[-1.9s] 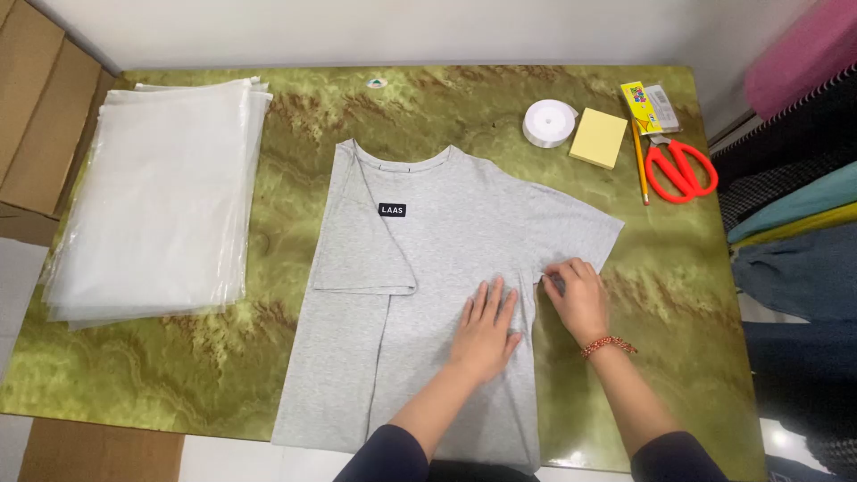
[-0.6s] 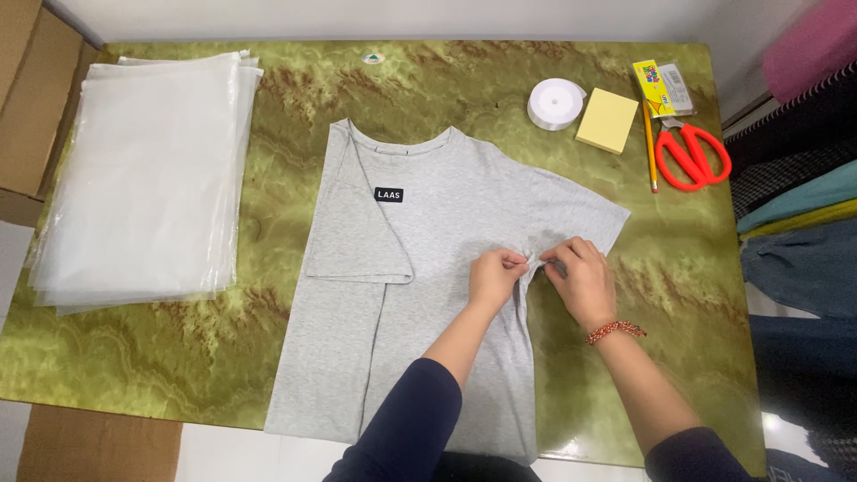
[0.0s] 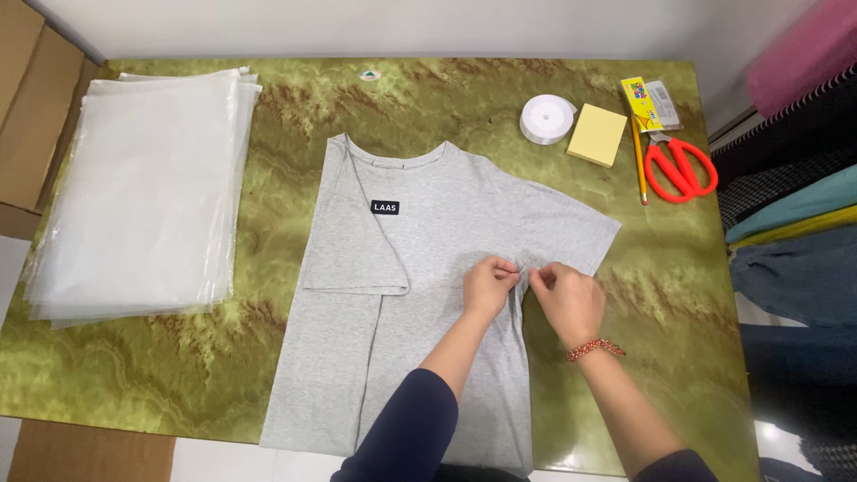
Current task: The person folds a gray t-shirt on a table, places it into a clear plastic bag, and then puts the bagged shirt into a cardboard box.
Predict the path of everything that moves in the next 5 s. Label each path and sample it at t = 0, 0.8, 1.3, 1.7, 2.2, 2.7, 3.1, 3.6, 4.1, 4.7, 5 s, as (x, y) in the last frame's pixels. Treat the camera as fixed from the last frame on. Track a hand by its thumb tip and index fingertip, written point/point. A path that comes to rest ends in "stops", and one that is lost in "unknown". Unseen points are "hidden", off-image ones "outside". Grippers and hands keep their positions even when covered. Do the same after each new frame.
left hand: (516, 278)/(513, 271) (523, 288)/(520, 274) (518, 321)/(523, 290) (523, 324)/(525, 291) (505, 362)/(490, 315) (496, 357)/(491, 317) (483, 369)/(489, 332) (483, 389)/(493, 350) (488, 405)/(510, 380) (504, 446)/(521, 396) (507, 451)/(519, 406)
right hand: (532, 274)/(540, 283) (539, 275)/(541, 275) (542, 273)/(545, 270) (528, 284)/(536, 287) (533, 279)/(543, 283) (519, 366)/(529, 362) (519, 384)/(521, 387) (518, 389)/(540, 395) (509, 387)/(535, 397) (526, 445)/(542, 450) (523, 456)/(535, 462)

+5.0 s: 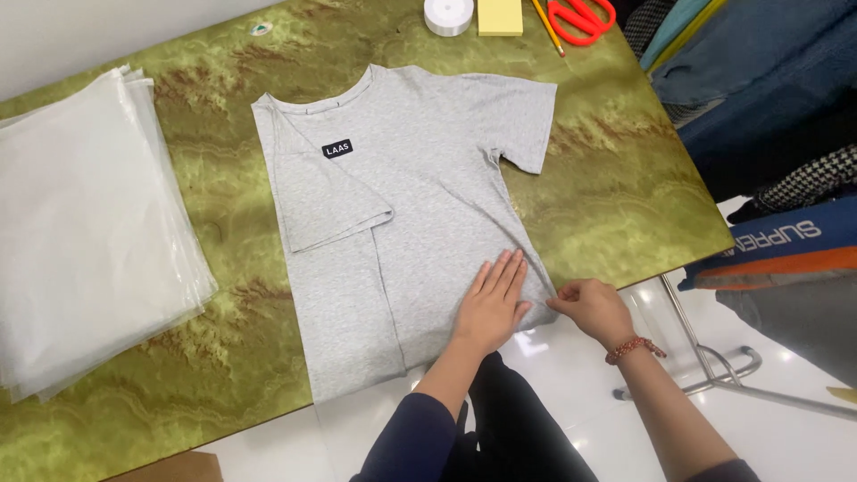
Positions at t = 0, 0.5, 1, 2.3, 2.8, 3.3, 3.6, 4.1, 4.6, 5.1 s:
left hand: (532, 304)/(527, 264) (538, 328)/(546, 283) (525, 331)/(553, 290) (526, 238)/(502, 202) (527, 239)/(503, 205) (529, 244)/(512, 206) (517, 242)/(517, 209) (519, 246)/(518, 209) (527, 250)/(519, 210) (540, 265)/(517, 215)
right hand: (547, 303)/(559, 306) (551, 311)/(563, 317) (557, 317)/(567, 319) (505, 192)/(513, 190) (503, 196)/(514, 197) (522, 178)/(528, 183) (516, 189)/(521, 188) (526, 243)/(531, 243) (527, 248)/(539, 247) (535, 247)/(551, 243)

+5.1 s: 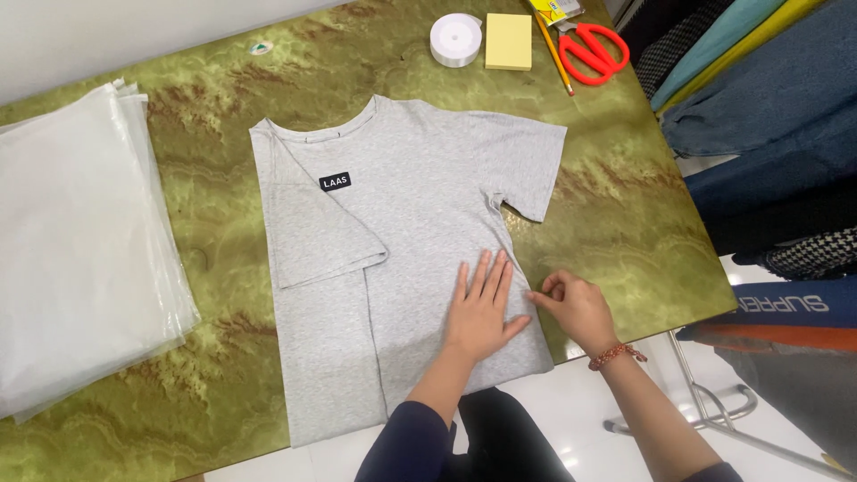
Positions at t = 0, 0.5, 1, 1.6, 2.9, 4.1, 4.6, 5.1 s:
gray t-shirt: (400, 266) (402, 267) (403, 272) (406, 266) (406, 253) (402, 252) (402, 253) (401, 241)
left hand: (532, 319)/(511, 264) (532, 334)/(513, 284) (543, 362)/(529, 299) (521, 303)/(516, 270) (514, 254)/(501, 211) (468, 210)/(458, 171) (431, 168)/(410, 131) (430, 148)/(415, 120)
right hand: (529, 297)/(545, 294) (531, 318)/(543, 320) (536, 335)/(548, 329) (519, 241)/(521, 234) (510, 194)/(510, 192) (465, 143)/(459, 129) (479, 154)/(476, 121) (489, 139)/(497, 111)

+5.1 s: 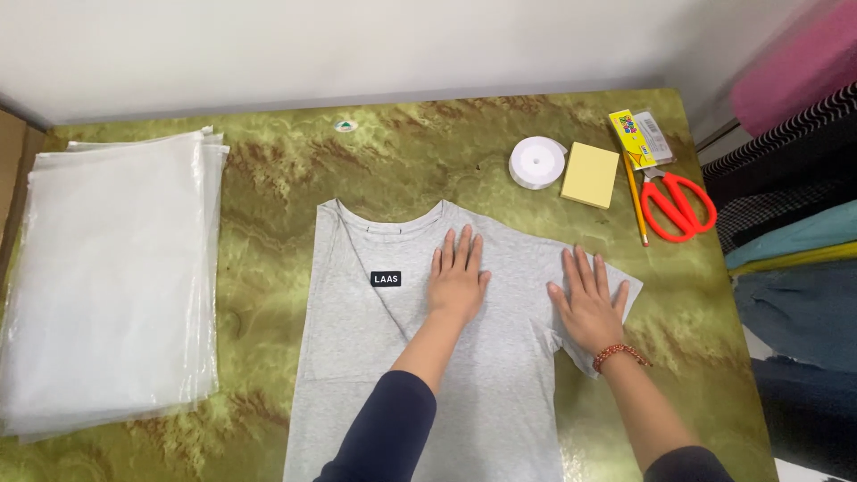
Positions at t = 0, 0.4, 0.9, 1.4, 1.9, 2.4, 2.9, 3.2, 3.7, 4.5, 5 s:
gray t-shirt: (435, 364) (435, 360) (434, 359) (437, 368) (433, 404) (426, 390) (394, 411) (369, 415) (374, 405) (375, 421) (357, 467)
left hand: (487, 274)/(478, 240) (500, 245)/(502, 227) (499, 232)/(505, 218) (529, 256)/(522, 241) (584, 333)/(525, 279) (471, 269)/(467, 265) (452, 258)/(466, 253) (383, 243)/(394, 257) (313, 272)/(328, 261) outside outside
right hand: (551, 284)/(565, 253) (599, 283)/(608, 259) (607, 278)/(621, 276) (605, 293)/(613, 292) (523, 286)/(527, 276) (533, 383)/(549, 357) outside outside/(413, 453) outside/(388, 465) outside outside

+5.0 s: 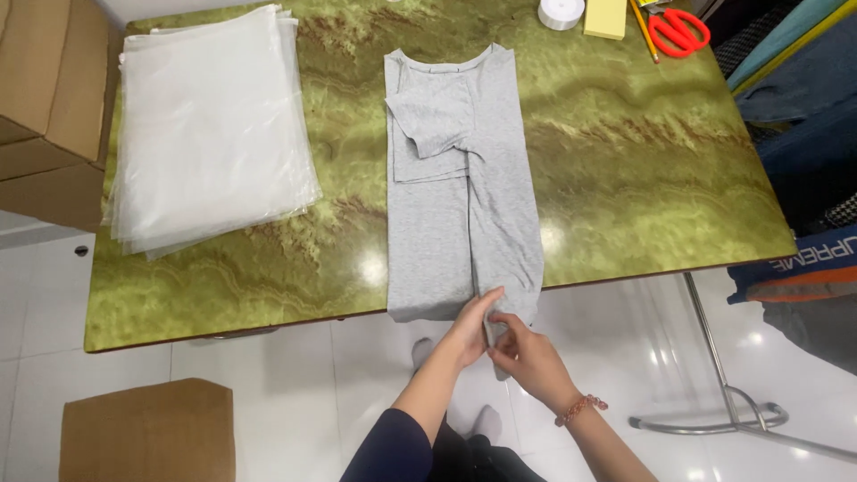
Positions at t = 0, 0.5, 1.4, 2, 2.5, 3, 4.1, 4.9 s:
gray t-shirt: (463, 187) (464, 189) (465, 194) (471, 187) (470, 185) (469, 193) (472, 205) (472, 191)
left hand: (504, 289)/(505, 293) (521, 349)/(506, 335) (496, 366)/(489, 364) (491, 333)/(479, 317) (483, 311)/(481, 309) (509, 335)/(498, 333) (537, 380)/(528, 404) (485, 312)/(475, 308)
right hand: (492, 353)/(489, 325) (552, 282)/(540, 296) (540, 289)/(549, 288) (557, 291)/(554, 296) (542, 303)/(541, 302) (541, 338)/(544, 337) (549, 341)/(545, 346) (559, 269)/(563, 268)

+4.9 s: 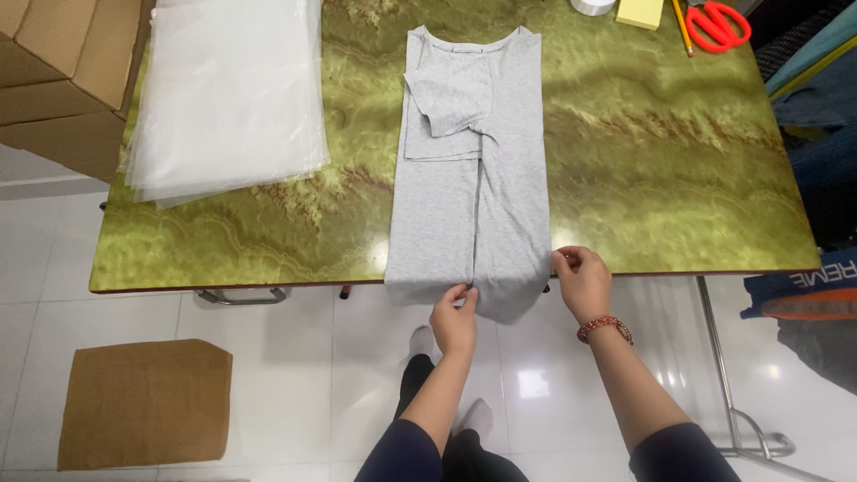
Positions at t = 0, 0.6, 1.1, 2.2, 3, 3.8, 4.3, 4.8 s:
gray t-shirt: (473, 167) (472, 160) (470, 158) (471, 154) (472, 151) (472, 142) stops
left hand: (474, 290)/(465, 287) (476, 288)/(473, 292) (478, 201)/(470, 195) (489, 222)/(476, 218) (485, 235)/(479, 201) (451, 146)/(444, 131) (407, 143)/(399, 138) (453, 101)/(434, 114)
right hand: (553, 254)/(558, 254) (546, 248)/(553, 254) (537, 187)/(547, 196) (536, 180)/(548, 183) (533, 173)/(549, 171) (525, 92)/(522, 79) (480, 37)/(472, 34) (480, 55)/(468, 41)

